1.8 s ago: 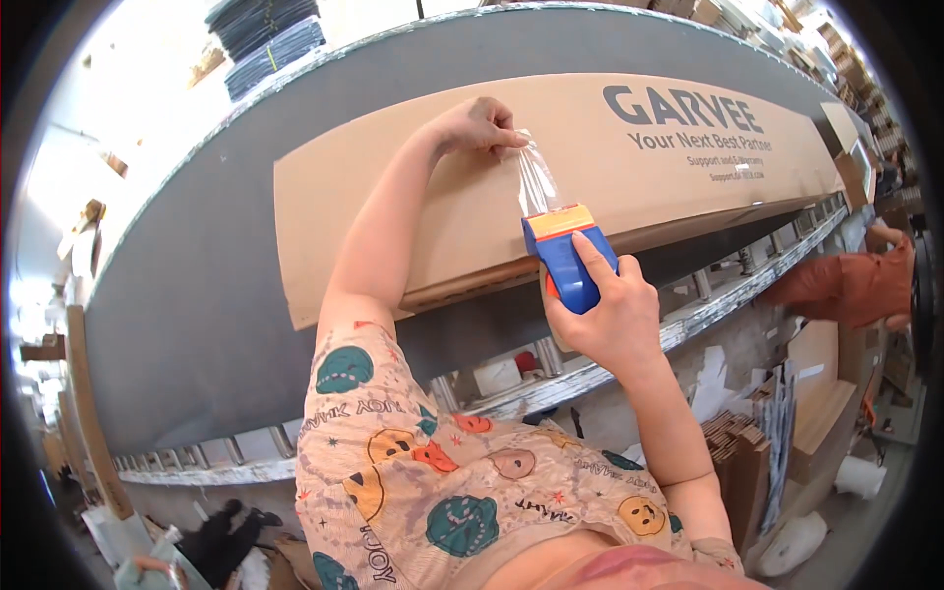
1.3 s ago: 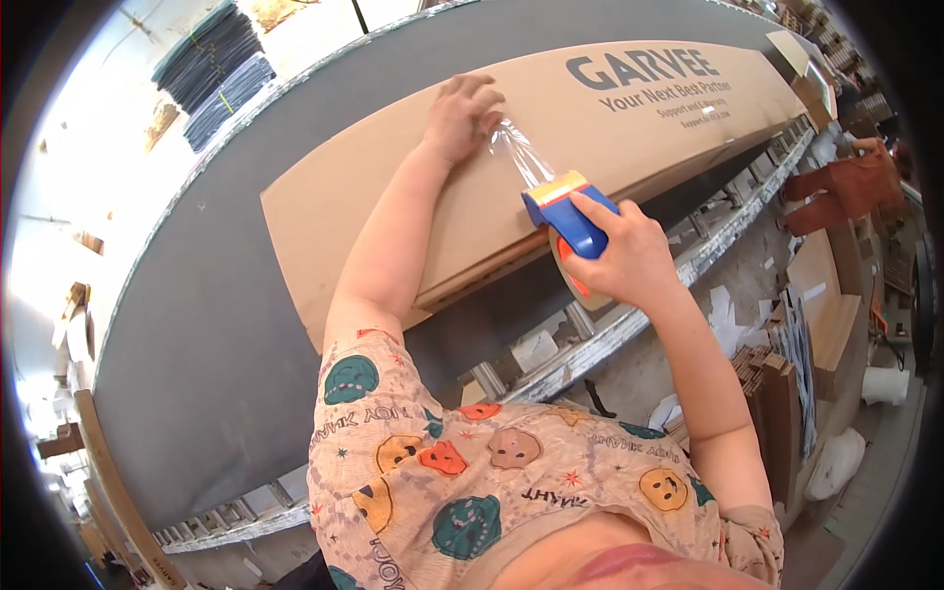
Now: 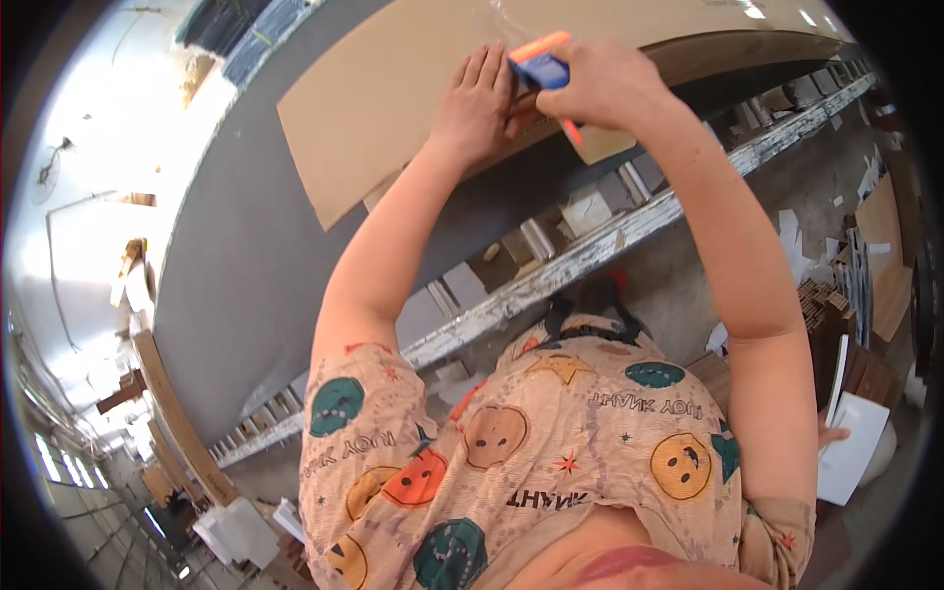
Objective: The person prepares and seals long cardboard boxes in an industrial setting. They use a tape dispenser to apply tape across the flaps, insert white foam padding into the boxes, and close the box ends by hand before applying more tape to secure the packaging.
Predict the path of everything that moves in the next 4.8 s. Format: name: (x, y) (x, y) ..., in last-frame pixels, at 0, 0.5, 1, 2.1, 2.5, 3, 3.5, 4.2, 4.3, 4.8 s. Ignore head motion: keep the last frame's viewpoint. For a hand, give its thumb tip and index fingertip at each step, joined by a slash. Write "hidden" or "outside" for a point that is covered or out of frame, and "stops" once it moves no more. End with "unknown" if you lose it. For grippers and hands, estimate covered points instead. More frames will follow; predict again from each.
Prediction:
long GARVEE cardboard box: (612, 29) (612, 32) (580, 26) (589, 20) (590, 35) (555, 39) stops
blue and orange tape dispenser: (568, 88) (577, 152) (567, 173) (332, 139) (510, 329) (522, 285) (577, 303) (439, 354) (431, 351) (408, 352)
left hand: (520, 118)/(504, 55) (520, 120)/(507, 63) (507, 130)/(501, 32) (403, 188)/(374, 167) (394, 196)/(373, 179) (402, 279)/(394, 271) (512, 302)/(500, 294) (361, 301)/(371, 291) (348, 304)/(366, 287) (340, 301)/(370, 300)
right hand: (558, 99)/(568, 74) (570, 171)/(578, 129) (540, 173)/(553, 151) (307, 149)/(339, 110) (487, 315)/(512, 284) (562, 273)/(498, 233) (622, 275)/(559, 268) (469, 341)/(427, 320) (461, 340)/(422, 317) (422, 388)/(422, 301)

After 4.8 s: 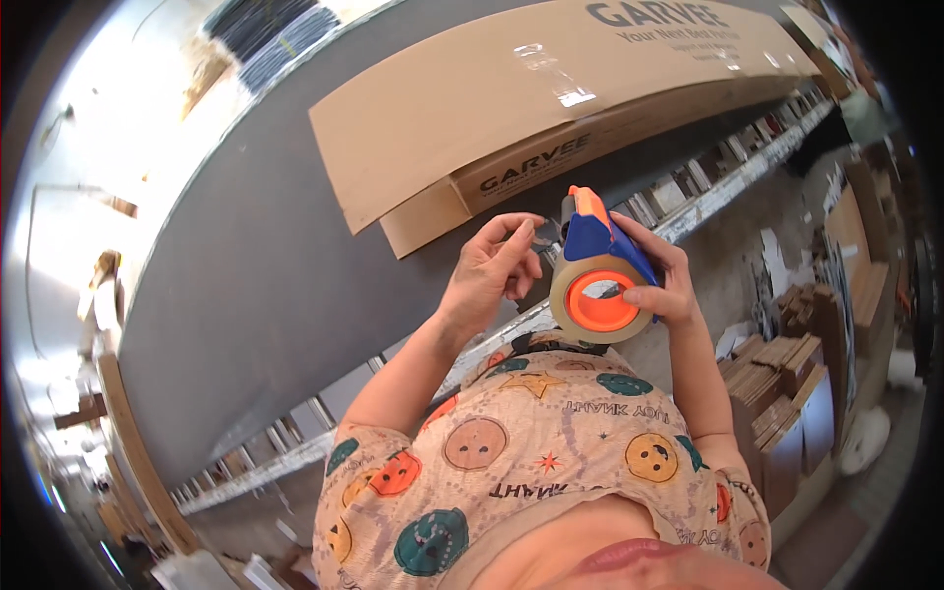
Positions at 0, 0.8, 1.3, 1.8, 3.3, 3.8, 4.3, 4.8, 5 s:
long GARVEE cardboard box: (627, 66) (627, 66) (627, 66) (627, 66) (594, 82) (547, 85) stops
blue and orange tape dispenser: (600, 270) (574, 271) (546, 258) (487, 216) (463, 252) (591, 246) (629, 233) (586, 209) (528, 181)
left hand: (513, 216)/(536, 226) (518, 240)/(533, 254) (498, 219)/(497, 231) (426, 123)/(420, 118) (424, 213)/(411, 146) (451, 238)/(438, 224) (552, 251)/(607, 232) (483, 227)/(488, 234) (355, 243)/(352, 245)
right hand: (631, 298)/(612, 217) (600, 306)/(576, 245) (561, 310)/(541, 249) (471, 266)/(478, 206) (423, 260)/(447, 247) (617, 260)/(579, 202) (675, 259)/(652, 221) (645, 225)/(601, 204) (586, 204)/(528, 179)

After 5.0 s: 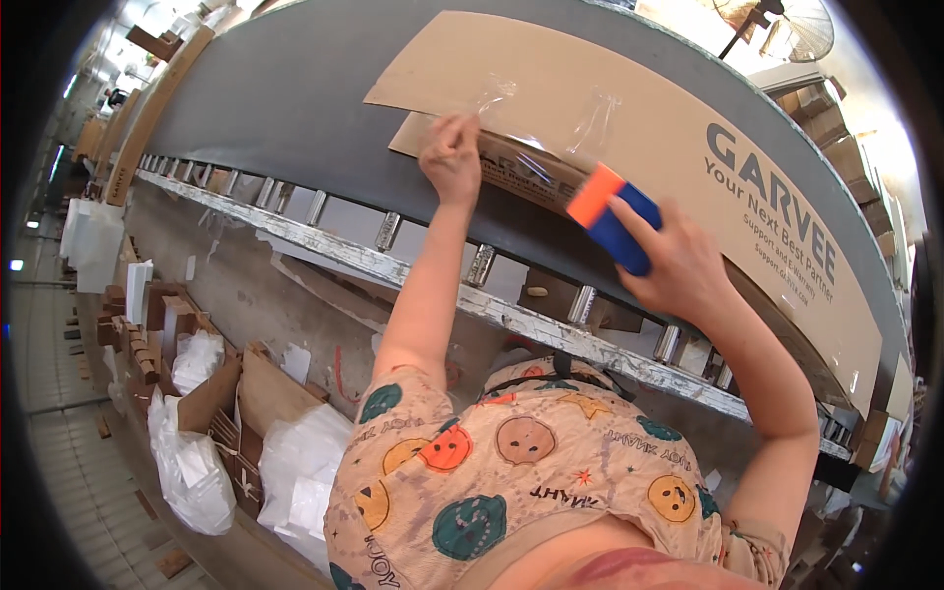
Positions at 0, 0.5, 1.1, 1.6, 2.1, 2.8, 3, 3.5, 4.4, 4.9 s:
long GARVEE cardboard box: (708, 192) (708, 192) (708, 192) (708, 192) (708, 192) (708, 192) (708, 192) (675, 177) (654, 165) (731, 279)
blue and orange tape dispenser: (617, 218) (569, 160) (712, 259) (857, 432) (844, 449) (846, 317) (831, 279) stops
left hand: (472, 123)/(468, 123) (403, 105)/(363, 128) (424, 87)/(385, 105) (762, 283)/(755, 260) (831, 397)/(845, 380) (769, 306)/(775, 268) (700, 213)/(673, 173) (465, 98)/(417, 113) (735, 455)/(729, 448) (771, 516)/(765, 516)
right hand: (634, 267)/(618, 204) (562, 212)/(565, 183) (691, 301)/(678, 281) (837, 442)/(850, 421) (837, 438)/(846, 432) (848, 281)/(834, 273) (835, 254)/(821, 244) (840, 308)/(843, 294) (848, 268)/(842, 263) (833, 362)/(830, 344)

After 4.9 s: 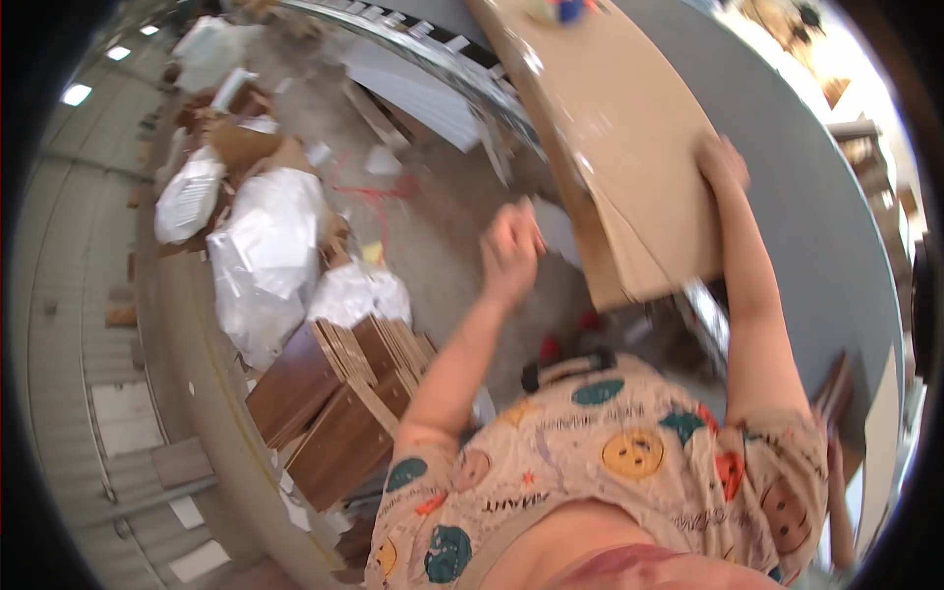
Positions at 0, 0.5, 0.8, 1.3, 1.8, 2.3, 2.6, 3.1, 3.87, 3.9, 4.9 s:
long GARVEE cardboard box: (590, 74) (597, 122) (589, 137) (586, 154) (581, 140) (577, 93) (571, 68) (543, 37) (543, 58) (548, 60) (554, 67)
blue and orange tape dispenser: (561, 9) (561, 9) (561, 9) (561, 9) (561, 9) (561, 9) (561, 9) (561, 9) (559, 51) (559, 54) (542, 134)
left hand: (527, 205)/(533, 233) (602, 239)/(574, 141) (581, 212)/(582, 145) (577, 191)/(584, 147) (565, 165)/(574, 137) (585, 168)/(570, 111) (585, 164)/(575, 110) (585, 164)/(576, 112) (566, 140)/(558, 97) (565, 138)/(557, 94) (549, 130)/(558, 79)
right hand: (714, 146)/(719, 145) (658, 206)/(666, 150) (669, 193)/(640, 140) (653, 179)/(638, 140) (631, 227)/(617, 230) (626, 142)/(615, 166) (624, 77)/(624, 64) outside/(556, 10) (624, 53)/(624, 65) (630, 59)/(628, 72) (572, 170)/(586, 154)

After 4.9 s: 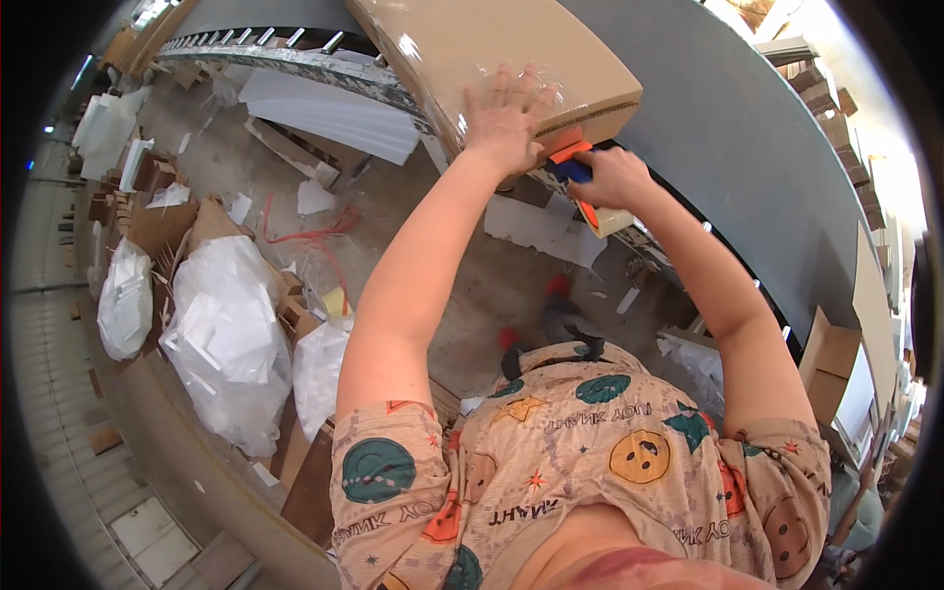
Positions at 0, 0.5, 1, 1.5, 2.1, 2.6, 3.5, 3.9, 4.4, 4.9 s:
long GARVEE cardboard box: (487, 52) (458, 34) (436, 13) outside (405, 12) (403, 3) outside outside outside (347, 21)
blue and orange tape dispenser: (590, 184) (612, 180) (662, 84) (625, 142) (437, 210) (348, 149) (603, 54) (546, 108) (516, 162) (344, 198)
left hand: (537, 146)/(541, 80) (565, 132)/(527, 56) (566, 119)/(570, 61) (547, 115)/(554, 60) (581, 61)/(589, 42) (400, 167)/(451, 142) (539, 37)/(534, 39) (530, 36)/(526, 38) (555, 23)/(548, 28) (291, 66)/(305, 68)
right hand: (578, 190)/(582, 164) (613, 143)/(603, 147) (680, 71)/(661, 69) (647, 110)/(610, 104) (456, 187)/(482, 175) (358, 132)/(375, 125) (627, 36)/(608, 34) (570, 79)/(543, 79) (537, 152)/(537, 139) (339, 194)/(369, 178)

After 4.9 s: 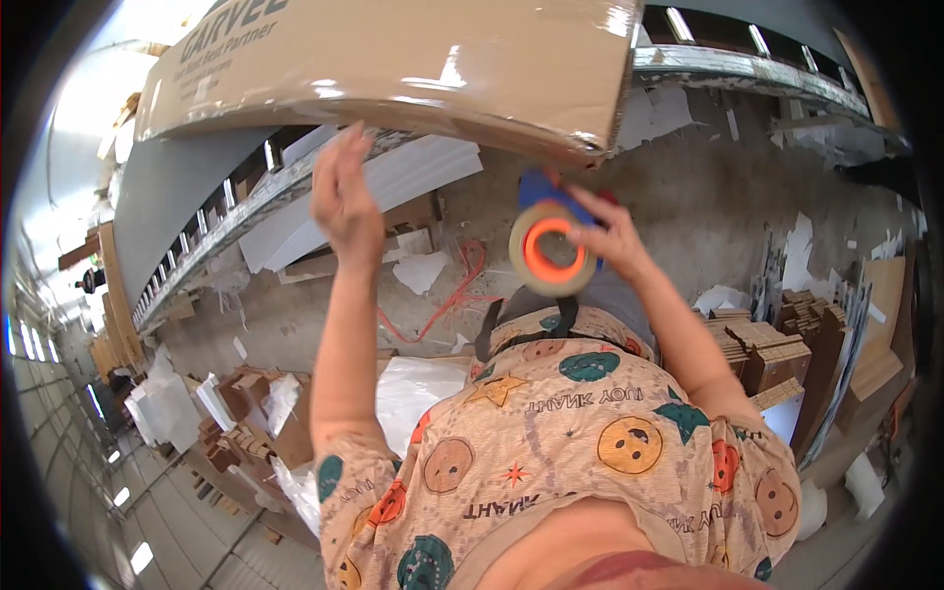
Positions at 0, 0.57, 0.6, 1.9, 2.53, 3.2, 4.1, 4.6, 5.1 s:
long GARVEE cardboard box: (325, 59) (325, 59) (325, 59) (240, 79) (226, 86) (238, 86) (206, 172) (194, 194) (195, 193)
blue and orange tape dispenser: (552, 236) (414, 274) (409, 278) (290, 32) (290, 32) (290, 32) outside (173, 158) (173, 158)
left hand: (353, 152)/(367, 141) (359, 369)/(377, 356) (365, 368)/(383, 356) (173, 114)/(175, 130) (147, 137)/(157, 128) (153, 194)/(160, 190) (173, 302)/(175, 305) (172, 235)/(177, 227) (176, 264)/(187, 260)
right hand: (575, 236)/(567, 193) (384, 276)/(381, 249) (379, 277)/(377, 250) (669, 147)/(674, 135) (574, 107)/(595, 100) outside/(625, 0) outside (200, 173)/(195, 150) (202, 286)/(205, 277)

